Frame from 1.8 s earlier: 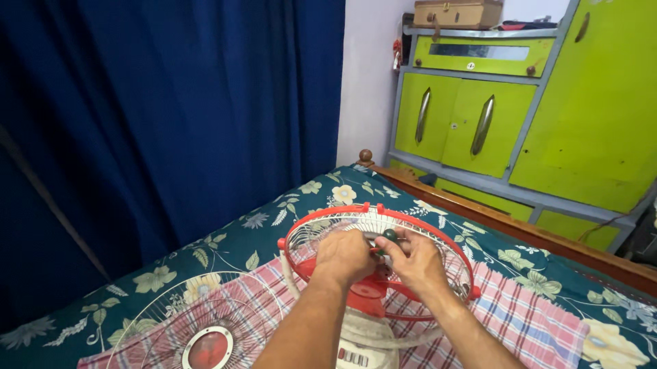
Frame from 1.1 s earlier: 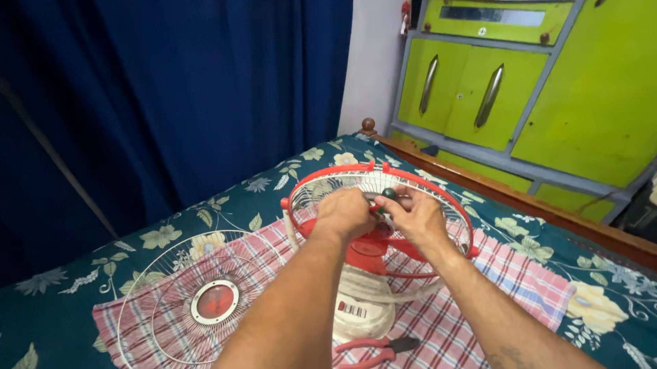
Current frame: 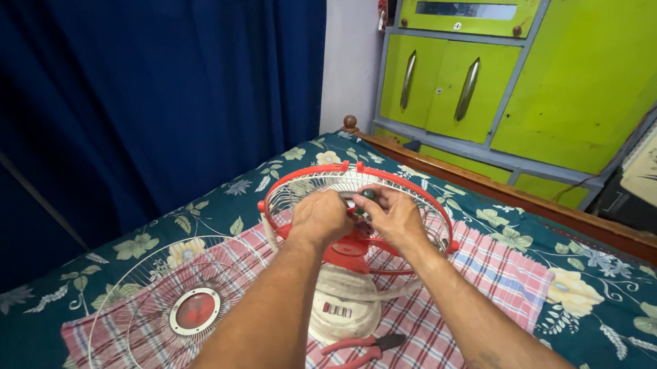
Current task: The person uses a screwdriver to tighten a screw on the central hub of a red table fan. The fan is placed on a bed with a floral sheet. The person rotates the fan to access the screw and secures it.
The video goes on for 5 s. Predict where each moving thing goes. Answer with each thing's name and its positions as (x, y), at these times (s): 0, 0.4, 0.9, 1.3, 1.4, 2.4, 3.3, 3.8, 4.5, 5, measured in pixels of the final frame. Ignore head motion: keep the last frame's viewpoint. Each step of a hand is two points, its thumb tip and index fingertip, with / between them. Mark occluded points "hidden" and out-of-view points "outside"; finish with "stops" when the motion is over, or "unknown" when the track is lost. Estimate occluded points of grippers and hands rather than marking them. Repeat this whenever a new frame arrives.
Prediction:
right hand: (356, 200)/(356, 194) (359, 205)/(372, 195) (359, 203)/(372, 196) (360, 203)/(363, 193) (358, 205)/(364, 196) (359, 205)/(365, 199) (363, 206)/(371, 201) stops

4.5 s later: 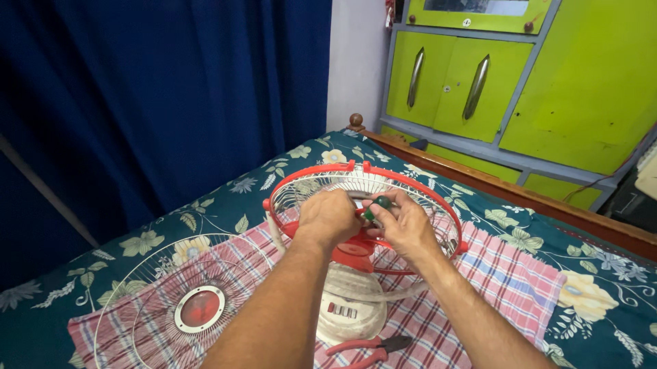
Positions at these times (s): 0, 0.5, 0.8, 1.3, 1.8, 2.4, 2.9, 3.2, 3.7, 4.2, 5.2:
red and white table fan: (355, 247) (356, 247) (356, 248) (355, 248) (356, 248) (355, 247) (355, 247) (355, 247) (355, 247) (355, 248) (364, 236)
green-handled screwdriver: (377, 207) (379, 208) (379, 209) (379, 211) (381, 210) (381, 211) (384, 212) (383, 212) (382, 213) (379, 209) (387, 193)
left hand: (361, 222)/(345, 215) (362, 222)/(345, 215) (362, 223)/(347, 215) (362, 224)/(345, 215) (364, 222)/(347, 216) (364, 222)/(346, 215) (360, 221)/(346, 214) (364, 224)/(344, 213) (363, 222)/(344, 215) (360, 224)/(348, 217) (365, 191)/(367, 214)
right hand: (373, 207)/(373, 200) (372, 208)/(378, 199) (373, 208)/(372, 202) (372, 210)/(377, 204) (373, 210)/(371, 204) (374, 210)/(373, 204) (371, 216)/(374, 207) (372, 215)/(370, 198) (372, 215)/(370, 199) (368, 216)/(369, 203) (389, 188)/(396, 177)

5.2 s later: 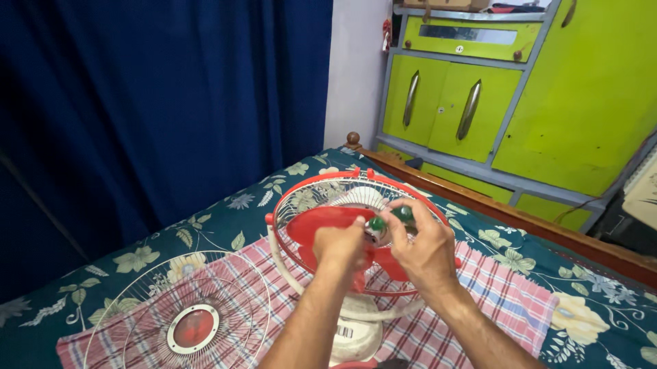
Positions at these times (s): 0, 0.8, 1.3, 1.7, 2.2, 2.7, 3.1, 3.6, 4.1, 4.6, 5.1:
red and white table fan: (361, 261) (371, 257) (364, 257) (351, 259) (349, 260) (350, 261) (345, 253) (344, 251) (349, 256) (339, 279) (385, 319)
green-handled screwdriver: (384, 220) (412, 227) (429, 230) (405, 250) (388, 257) (374, 245) (369, 252) (421, 228) (444, 282) (466, 334) outside
left hand: (362, 216)/(364, 239) (370, 171)/(370, 181) (370, 146)/(371, 160) (388, 171)/(374, 182) (403, 174)/(383, 171) (352, 182)/(330, 167) (348, 249)/(353, 259) (351, 248)/(357, 263) (333, 250)/(340, 262) (350, 238)/(334, 257) (435, 285)/(406, 286)
right hand: (386, 216)/(393, 205) (386, 192)/(387, 183) (386, 176)/(381, 181) (380, 189)/(380, 195) (367, 200)/(369, 194) (368, 209)/(358, 185) (365, 218)/(371, 198) (400, 211)/(440, 178) (398, 194)/(414, 201) (449, 248)/(447, 276) (485, 337)/(479, 352)

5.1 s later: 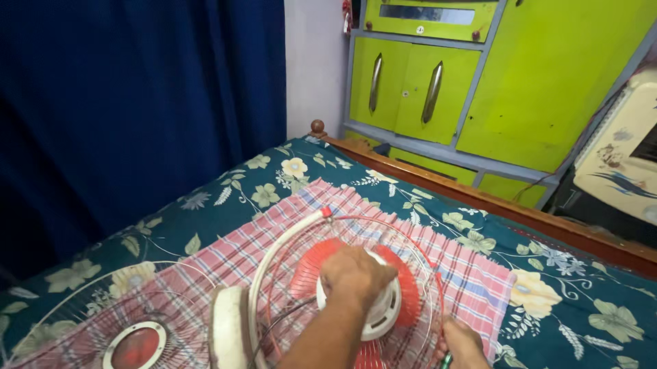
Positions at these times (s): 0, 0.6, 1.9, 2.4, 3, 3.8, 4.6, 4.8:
red and white table fan: (344, 307) (350, 317) (351, 317) (350, 323) stops
green-handled screwdriver: (446, 361) (431, 258) (387, 251) (386, 255) (392, 255) stops
left hand: (389, 271)/(360, 274) (387, 302)/(370, 266) (379, 299)/(378, 268) (375, 278)/(376, 269) stops
right hand: (443, 313)/(438, 328) (441, 213)/(434, 195) (385, 209)/(370, 203) (390, 212)/(377, 205) (401, 217)/(386, 209) (399, 217)/(384, 211) stops

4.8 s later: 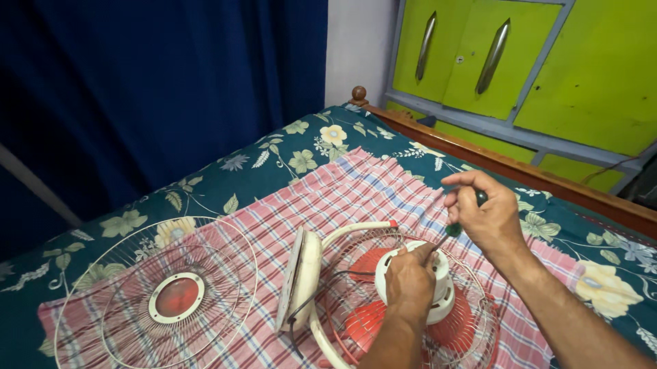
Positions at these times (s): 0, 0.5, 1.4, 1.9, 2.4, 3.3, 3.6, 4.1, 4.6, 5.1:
right hand: (461, 190)/(445, 184) (460, 188)/(444, 184) (467, 163)/(458, 201) (463, 155)/(448, 194) (463, 153)/(451, 190) (460, 153)/(453, 197) (457, 153)/(452, 195) (459, 153)/(452, 195) (461, 153)/(452, 194) (464, 151)/(457, 194)

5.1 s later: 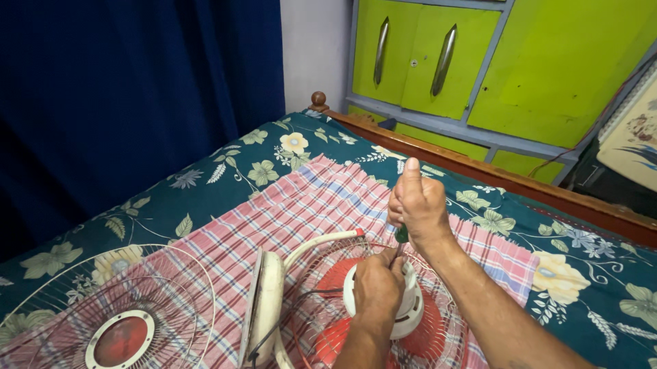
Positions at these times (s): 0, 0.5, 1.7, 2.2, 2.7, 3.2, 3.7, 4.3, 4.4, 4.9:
red and white table fan: (363, 310) (362, 310) (356, 303) (355, 302) (351, 319) (357, 315) (359, 303) stops
green-handled screwdriver: (401, 236) (400, 238) (395, 233) (402, 236) (413, 244) (402, 240) (404, 241) (400, 234) stops
right hand: (412, 160)/(409, 203) (408, 163)/(406, 207) (415, 158)/(406, 200) (430, 164)/(415, 205) (441, 161)/(422, 200) (407, 165)/(398, 201) (413, 171)/(405, 206) (405, 161)/(399, 196) (402, 162)/(394, 198) (395, 163)/(393, 200)

